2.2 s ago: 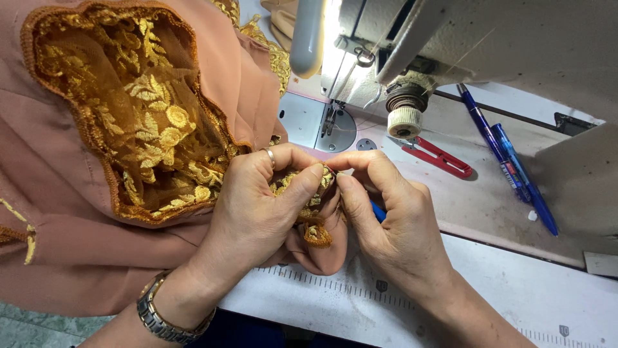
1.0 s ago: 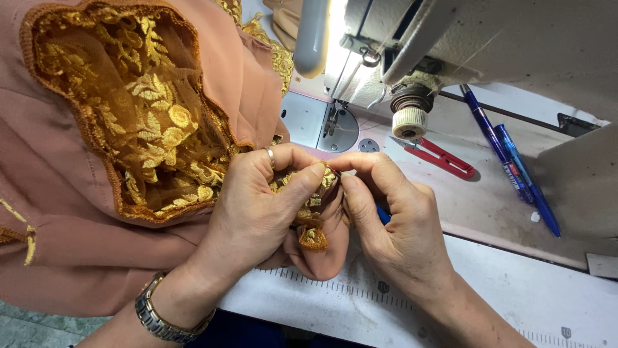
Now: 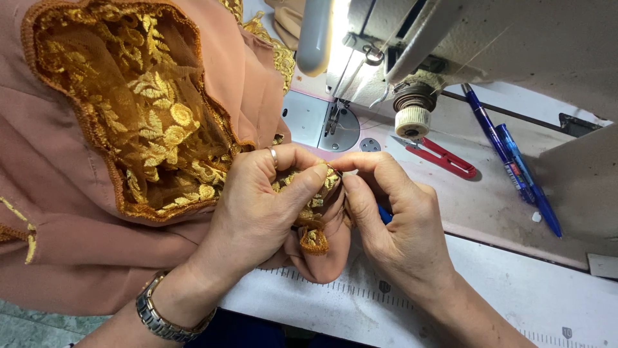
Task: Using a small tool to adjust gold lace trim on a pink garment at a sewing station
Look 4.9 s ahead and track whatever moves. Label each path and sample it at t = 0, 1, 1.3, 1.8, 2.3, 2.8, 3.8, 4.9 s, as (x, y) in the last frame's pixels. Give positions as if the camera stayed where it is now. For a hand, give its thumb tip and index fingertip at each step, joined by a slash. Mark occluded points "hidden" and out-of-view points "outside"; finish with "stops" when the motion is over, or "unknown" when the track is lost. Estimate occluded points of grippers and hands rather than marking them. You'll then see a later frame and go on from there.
blue seam ripper: (382, 213) (388, 185) (391, 181) (384, 217) (379, 213) (380, 212) (380, 213) (407, 178)
right hand: (348, 178)/(333, 169) (344, 179)/(337, 177) (352, 176)/(359, 185) (348, 184)/(328, 171) (344, 181)/(326, 165) (346, 180)/(326, 167) (344, 180)/(328, 173) (369, 165)/(353, 158)

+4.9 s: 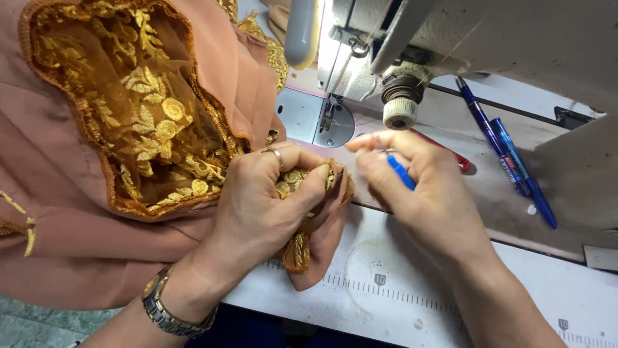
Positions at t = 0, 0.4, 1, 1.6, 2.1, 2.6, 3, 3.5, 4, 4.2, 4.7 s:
blue seam ripper: (400, 171) (391, 171) (381, 187) (370, 205) stops
left hand: (323, 167)/(328, 178) (321, 166)/(326, 176) (324, 163)/(319, 169) (319, 166)/(328, 163) (322, 166)/(327, 163) (322, 165)/(328, 165) (319, 167)/(332, 166) (320, 168)/(332, 167) (319, 166)/(332, 170) (319, 170)/(330, 171) (322, 172)/(330, 176)
right hand: (362, 159)/(347, 153) (344, 168)/(352, 179) (350, 173)/(331, 156) (336, 179)/(317, 160) (338, 177)/(319, 160) (341, 178)/(321, 162) (341, 177)/(319, 160) (341, 176)/(319, 158) (340, 177)/(318, 159) (340, 177)/(320, 160) (340, 178)/(322, 163)

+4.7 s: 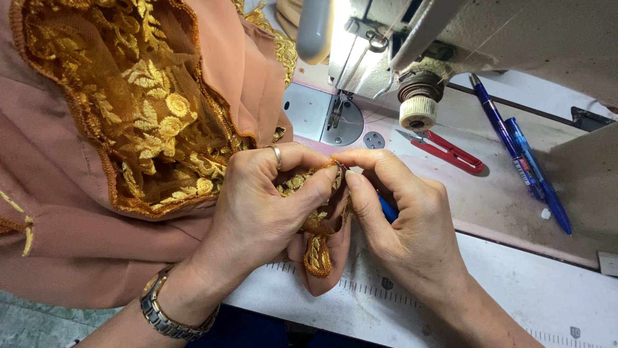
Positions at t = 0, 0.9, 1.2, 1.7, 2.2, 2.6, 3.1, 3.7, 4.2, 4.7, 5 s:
blue seam ripper: (386, 207) (394, 191) (397, 186) (433, 162) (440, 158) (424, 164) (396, 181) (403, 164) (401, 182) (398, 200) (397, 200)
left hand: (333, 172)/(342, 177) (348, 183)/(340, 192) (345, 197)/(344, 190) (353, 197)/(336, 196) (348, 197)/(337, 199) (340, 182)/(339, 182) (340, 180)/(327, 180) (354, 177)/(347, 186) (340, 149)/(327, 167) (336, 149)/(336, 169) (337, 147)/(338, 166)
right hand: (353, 179)/(334, 163) (380, 149)/(370, 163) (345, 187)/(341, 183) (391, 147)/(402, 167) (396, 143)/(404, 161) (389, 147)/(395, 165) (342, 188)/(355, 190) (366, 158)/(356, 171) (393, 158)/(375, 199) (363, 172)/(343, 152) (360, 172)/(344, 152)

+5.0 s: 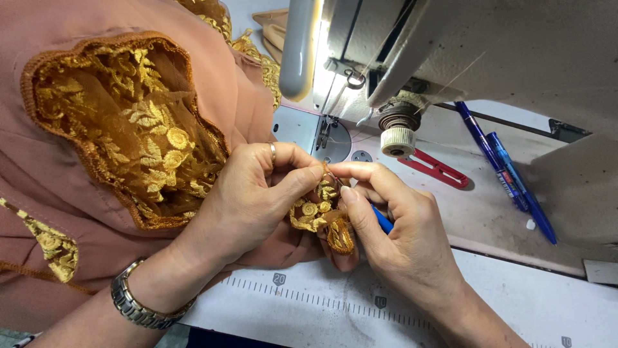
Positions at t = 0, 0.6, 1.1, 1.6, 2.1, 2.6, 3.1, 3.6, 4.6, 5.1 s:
blue seam ripper: (380, 218) (381, 218) (381, 218) (386, 215) (389, 199) (392, 187) (389, 202) (386, 220) stops
left hand: (322, 169)/(324, 186) (322, 171)/(325, 187) (325, 175)/(326, 186) (329, 179)/(329, 191) (349, 191)/(344, 205) (341, 185)/(335, 195) (334, 178)/(331, 190) (323, 172)/(331, 185) (327, 174)/(330, 186) (328, 175)/(330, 188)
right hand: (344, 193)/(329, 173) (345, 192)/(329, 175) (345, 192)/(330, 178) (352, 184)/(332, 179) (354, 170)/(354, 194) (354, 183)/(356, 187) (376, 164)/(358, 154) (349, 190)/(333, 175) stops

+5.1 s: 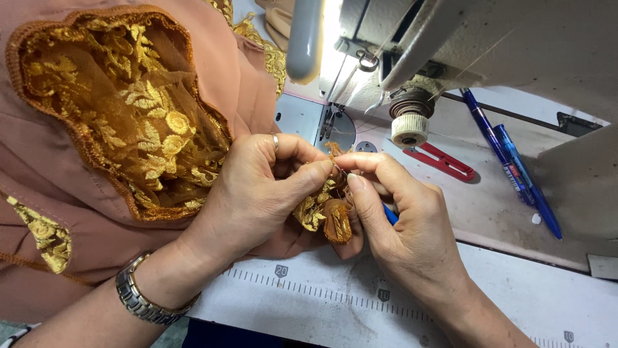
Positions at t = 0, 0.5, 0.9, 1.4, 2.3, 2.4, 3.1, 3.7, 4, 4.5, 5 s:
blue seam ripper: (388, 213) (386, 212) (386, 211) (407, 171) (395, 172) (390, 176) (395, 176) (387, 214) stops
left hand: (330, 166)/(332, 179) (330, 167)/(332, 181) (333, 167)/(333, 180) (339, 170)/(338, 186) (331, 174)/(332, 177) (331, 174)/(335, 176) (341, 183)/(329, 193) (328, 156)/(323, 172) (325, 156)/(326, 175) (325, 160)/(323, 180) (329, 161)/(324, 184)
right hand: (353, 181)/(336, 167) (352, 181)/(337, 172) (349, 179)/(340, 173) (373, 151)/(368, 186) (361, 166)/(367, 166) (357, 165)/(356, 168) (359, 171)/(356, 159) (348, 180)/(330, 164) (345, 181)/(329, 165) (346, 181)/(332, 167) (351, 182)/(334, 169)

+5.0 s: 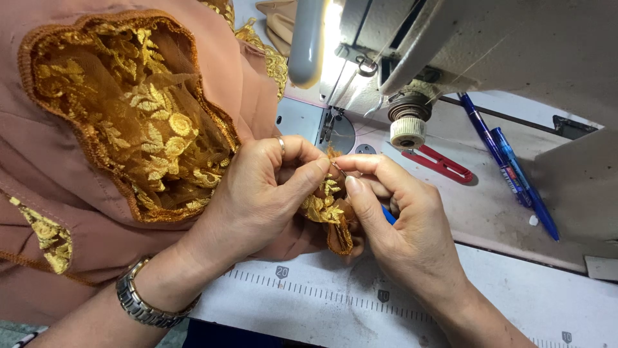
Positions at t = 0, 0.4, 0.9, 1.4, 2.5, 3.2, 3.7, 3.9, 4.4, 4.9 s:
blue seam ripper: (386, 213) (385, 211) (391, 193) (397, 176) (392, 195) (399, 186) (402, 182) (398, 181) (416, 175) (402, 194)
left hand: (328, 163)/(323, 185) (329, 167)/(328, 185) (343, 196)/(326, 216) (348, 185)/(356, 165) (336, 182)/(330, 203) (342, 186)/(336, 200) (331, 196)/(342, 194) (335, 197)/(339, 199) (330, 172)/(321, 181) (325, 161)/(320, 173)
right hand: (350, 183)/(333, 170) (348, 181)/(337, 176) (345, 175)/(362, 206) (354, 183)/(343, 132) (345, 200)/(352, 201) (352, 187)/(362, 194) (358, 185)/(358, 186) (359, 180)/(360, 184) (372, 173)/(380, 155) (354, 182)/(332, 169)

